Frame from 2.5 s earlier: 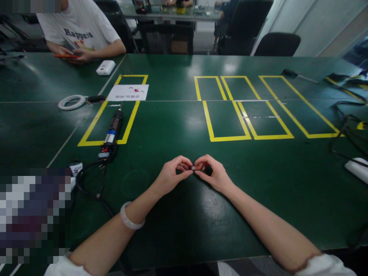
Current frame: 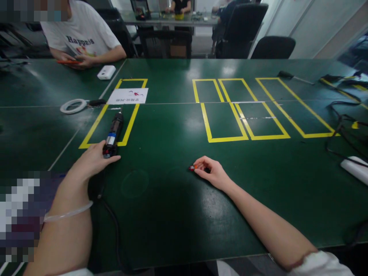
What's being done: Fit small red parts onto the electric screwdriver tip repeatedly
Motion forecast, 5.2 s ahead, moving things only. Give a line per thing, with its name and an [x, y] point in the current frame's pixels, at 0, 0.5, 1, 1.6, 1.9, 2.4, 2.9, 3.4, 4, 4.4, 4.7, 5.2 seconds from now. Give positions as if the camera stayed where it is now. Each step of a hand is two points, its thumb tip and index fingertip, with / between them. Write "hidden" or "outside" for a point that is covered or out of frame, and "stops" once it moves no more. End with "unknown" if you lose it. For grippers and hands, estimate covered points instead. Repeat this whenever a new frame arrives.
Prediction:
black electric screwdriver: [114, 135] [119, 136] [168, 141] [188, 145] [188, 145] [188, 144] [172, 142] [120, 137] [111, 135] [110, 138] stops
small red part: [193, 167] [193, 167] [195, 166] [195, 164] [194, 164] [192, 164] [171, 163] [118, 156] [107, 152] [178, 160] [190, 169] [193, 168]
left hand: [120, 155]/[110, 147] [127, 156]/[118, 143] [175, 166]/[166, 147] [193, 172]/[185, 151] [193, 172]/[186, 151] [193, 166]/[185, 146] [172, 164]/[167, 145] [122, 155]/[112, 142] [114, 151]/[106, 151] [176, 159]/[180, 156] [191, 169]/[191, 167] [192, 170]/[190, 168]
right hand: [195, 171]/[194, 167] [194, 171]/[195, 167] [196, 169]/[196, 165] [196, 167]/[195, 165] [196, 167]/[194, 165] [201, 167]/[193, 165] [201, 167]/[194, 167] [201, 166]/[194, 167] [200, 166]/[194, 167] [200, 166]/[194, 166] [194, 172]/[192, 168] [194, 172]/[194, 166]

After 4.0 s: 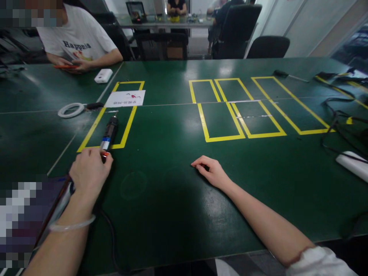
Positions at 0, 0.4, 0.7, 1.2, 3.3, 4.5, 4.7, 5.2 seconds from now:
black electric screwdriver: [108, 137] [107, 140] [107, 140] [107, 140] [108, 139] [186, 145] stops
small red part: [105, 155] [175, 160] [188, 169] [190, 168] [193, 165] stops
left hand: [112, 154]/[104, 153] [174, 160]/[177, 157] [189, 169]/[189, 167] [189, 169]/[188, 168] [116, 161]/[109, 151] [192, 170]/[185, 149] stops
right hand: [198, 166]/[191, 167] [197, 166]/[191, 166] [191, 171]/[189, 167] [192, 171]/[191, 166] [194, 169]/[193, 165] [195, 167]/[192, 165] [195, 165]/[193, 165] [200, 162]/[196, 162]

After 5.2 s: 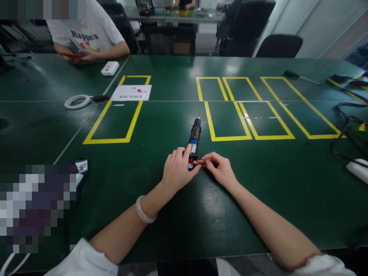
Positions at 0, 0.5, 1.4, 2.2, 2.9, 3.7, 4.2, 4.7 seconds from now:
black electric screwdriver: [194, 141] [187, 140] [117, 130] stops
small red part: [197, 162] [184, 162] [114, 148] [155, 157] [195, 166] [197, 165] stops
left hand: [198, 166]/[191, 146] [186, 164]/[182, 145] [118, 148]/[107, 138] unknown
right hand: [206, 161]/[202, 161] [206, 161]/[201, 161] [205, 162]/[201, 163] [204, 162]/[200, 163] [197, 171]/[196, 166] [198, 170]/[198, 163] [199, 170]/[197, 163] [199, 166]/[200, 169]

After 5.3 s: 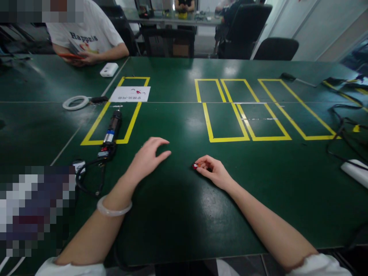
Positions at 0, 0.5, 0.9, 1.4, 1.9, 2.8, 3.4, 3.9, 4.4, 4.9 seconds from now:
black electric screwdriver: [111, 133] [115, 132] [138, 136] [192, 147] [195, 147] [195, 143] [134, 134] [110, 133] stops
small red part: [196, 165] [196, 166] [194, 166] [200, 164] [201, 164] [190, 163] [130, 152] [109, 150] [105, 145] [192, 165]
left hand: [168, 152]/[166, 145] [127, 151]/[117, 142] [148, 155]/[137, 140] [196, 176]/[190, 150] [198, 176]/[193, 151] [193, 165]/[189, 145] [135, 153]/[126, 138] [116, 149]/[104, 140] [114, 146]/[105, 145] [193, 164]/[193, 161]
right hand: [197, 169]/[196, 165] [196, 169]/[195, 165] [195, 170]/[196, 165] [200, 167]/[201, 164] [201, 167]/[202, 165] [203, 166]/[200, 160] [202, 165]/[197, 163] [201, 166]/[197, 165] [201, 166]/[196, 166] [196, 170]/[193, 166]

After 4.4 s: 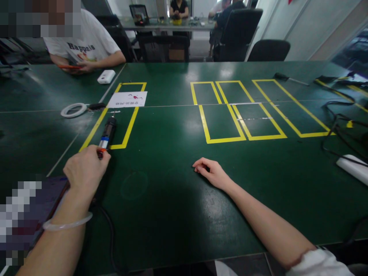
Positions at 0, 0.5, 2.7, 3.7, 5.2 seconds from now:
black electric screwdriver: [106, 138] [106, 140] hidden [188, 146] [157, 141]
small red part: [102, 151] [189, 167] [191, 168] [195, 165] [157, 160]
left hand: [111, 151]/[102, 151] [190, 166]/[190, 163] unknown

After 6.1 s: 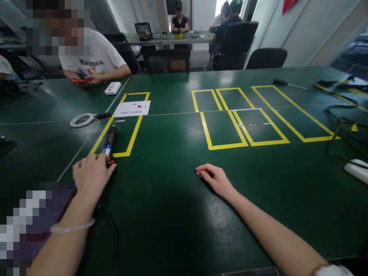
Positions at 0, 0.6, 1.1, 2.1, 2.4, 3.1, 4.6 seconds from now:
black electric screwdriver: [109, 145] [107, 148] [107, 148] [107, 148] [107, 148] [108, 146] [187, 156]
small red part: [112, 163] [180, 172] [192, 176] [193, 177] [193, 177] [193, 177] [198, 173]
left hand: [116, 162]/[107, 161] [177, 171]/[179, 170] [193, 181]/[192, 175] [191, 180]/[191, 177] [192, 180]/[191, 179] [122, 159]/[108, 152] [196, 184]/[187, 161]
right hand: [201, 172]/[196, 171] [198, 175]/[194, 173] [195, 181]/[193, 177] [193, 181]/[193, 174] [194, 180]/[193, 176] [194, 180]/[193, 176] [199, 176]/[199, 173]

